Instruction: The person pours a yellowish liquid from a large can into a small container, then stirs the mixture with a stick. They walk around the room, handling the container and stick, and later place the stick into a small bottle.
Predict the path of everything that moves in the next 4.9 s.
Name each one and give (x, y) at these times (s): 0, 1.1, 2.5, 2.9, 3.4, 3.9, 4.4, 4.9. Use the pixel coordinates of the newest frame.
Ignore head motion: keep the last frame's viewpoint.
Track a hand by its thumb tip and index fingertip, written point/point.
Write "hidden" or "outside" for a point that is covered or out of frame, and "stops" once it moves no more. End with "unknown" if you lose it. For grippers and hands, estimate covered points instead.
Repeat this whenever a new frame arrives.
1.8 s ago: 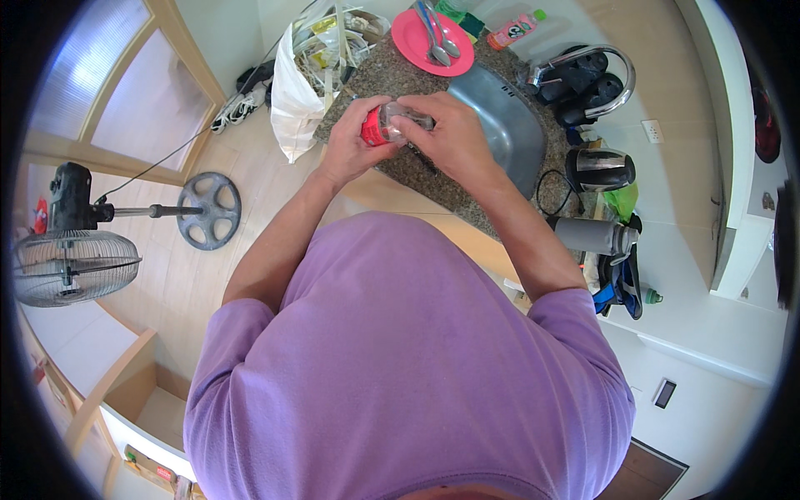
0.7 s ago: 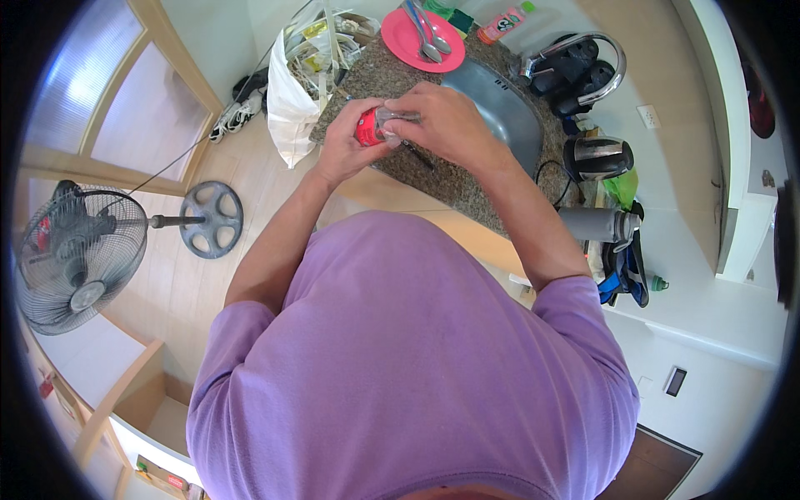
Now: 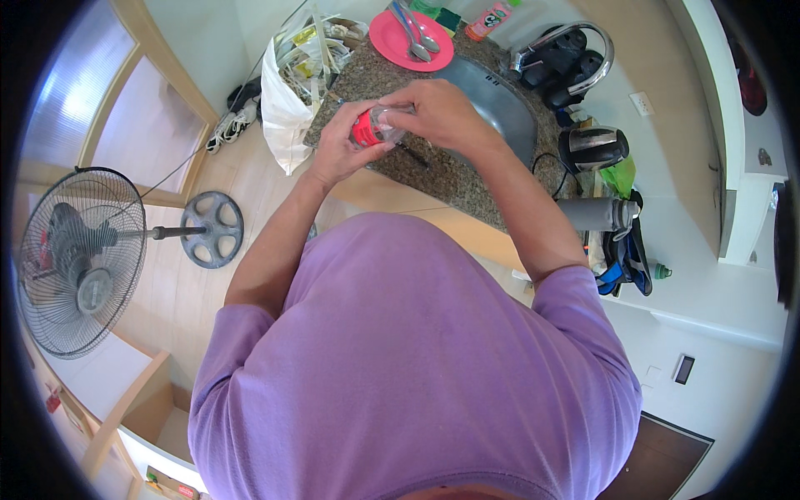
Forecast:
small clear plastic bottle with red label: (372, 126) (373, 109) (382, 109) (362, 109) (352, 112) (355, 230) (349, 342) (372, 386)
light wood cabinet door: (372, 194) (372, 194) (372, 194) (372, 194) (372, 194) (382, 194) (391, 217) (350, 261)
left hand: (389, 148)/(377, 104) (382, 130)/(366, 96) (377, 139)/(362, 100) (375, 145)/(360, 103) (371, 139)/(352, 97) (310, 217)/(276, 195) (321, 331)/(283, 317) (331, 342)/(296, 317)
right hand: (385, 119)/(385, 105) (372, 120)/(370, 94) (370, 128)/(366, 108) (363, 131)/(356, 112) (365, 114)/(368, 92) (436, 202)/(428, 198) (416, 241)/(388, 240) (327, 314)/(322, 304)

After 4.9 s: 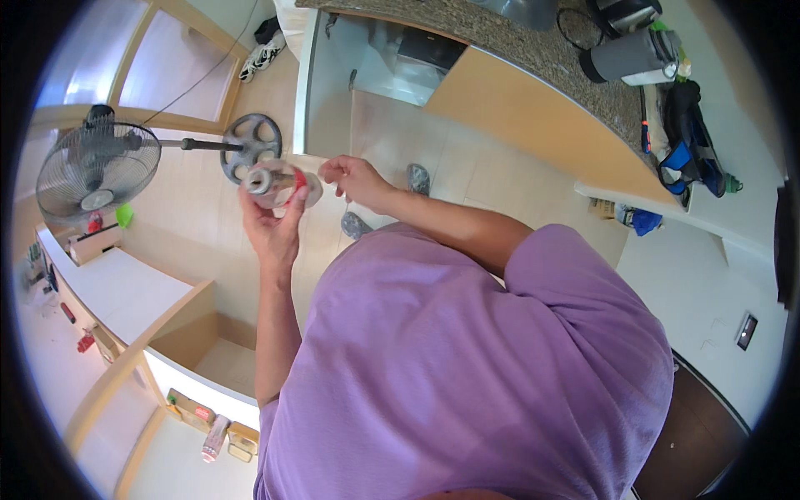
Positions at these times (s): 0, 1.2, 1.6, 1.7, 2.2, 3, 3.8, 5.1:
small clear plastic bottle with red label: (282, 186) (361, 67) (355, 64) (359, 63) (359, 63) (359, 63) hidden hidden
light wood cabinet door: (320, 94) (283, 86) (276, 91) (276, 89) (285, 71) (347, 66) (386, 90) hidden
left hand: (305, 190)/(265, 164) (237, 117)/(218, 123) (219, 168)/(205, 166) (221, 152)/(207, 150) (283, 112)/(244, 112) (401, 120)/(359, 110) (409, 253)/(405, 258) (207, 342)/(212, 337)
right hand: (319, 176)/(321, 172) (369, 83)/(379, 69) (359, 77)/(373, 60) (365, 78)/(382, 59) (446, 180)/(446, 163) (490, 188)/(491, 187) (470, 181)/(471, 176) (210, 243)/(216, 233)

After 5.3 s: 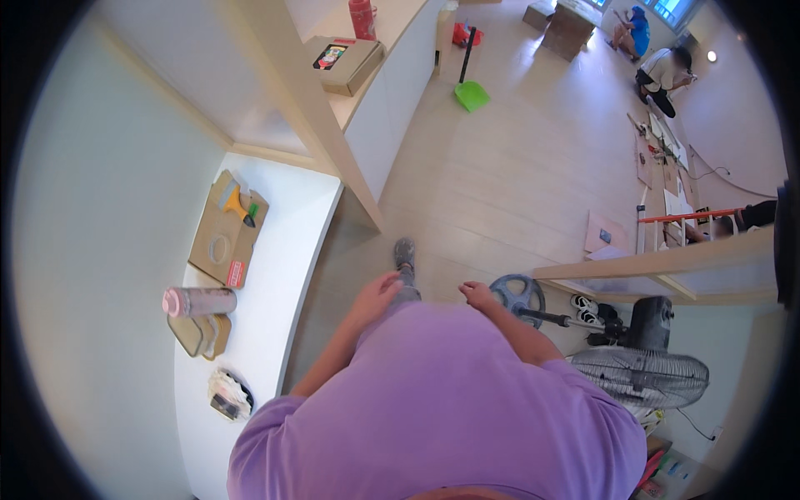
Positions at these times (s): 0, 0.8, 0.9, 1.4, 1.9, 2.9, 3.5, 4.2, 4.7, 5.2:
left hand: (400, 286)/(397, 276) (460, 89)/(460, 73) (475, 68)/(476, 53) (439, 24)/(456, 35) (444, 9)/(467, 21) (446, 134)/(438, 147) (498, 64)/(483, 73) (531, 24)/(523, 26) (490, 49)/(486, 57) (497, 34)/(492, 41)
right hand: (460, 287)/(465, 286) (518, 181)/(519, 187) (526, 146)/(526, 153) (453, 22)/(449, 14) (450, 26)/(448, 15) (522, 101)/(521, 123) (545, 103)/(549, 112) (579, 97)/(576, 104) (580, 96)/(578, 101) (561, 25)/(560, 30)

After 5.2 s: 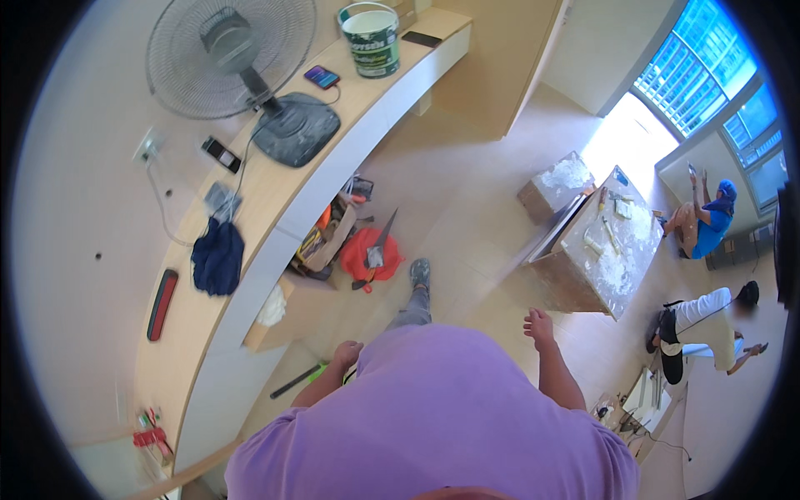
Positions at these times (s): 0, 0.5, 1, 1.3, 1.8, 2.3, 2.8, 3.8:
left hand: (363, 342)/(359, 344) (360, 217)/(362, 223) (384, 244)/(382, 249) (391, 195)/(393, 201) (378, 190)/(375, 200) (444, 208)/(436, 220) (447, 192)/(441, 204) (521, 219)/(519, 231)
right hand: (530, 311)/(527, 313) (510, 312)/(508, 316) (518, 196)/(517, 191) (513, 116)/(515, 118) (441, 30)/(442, 30) (427, 31)/(429, 32) (500, 56)/(487, 57) outside

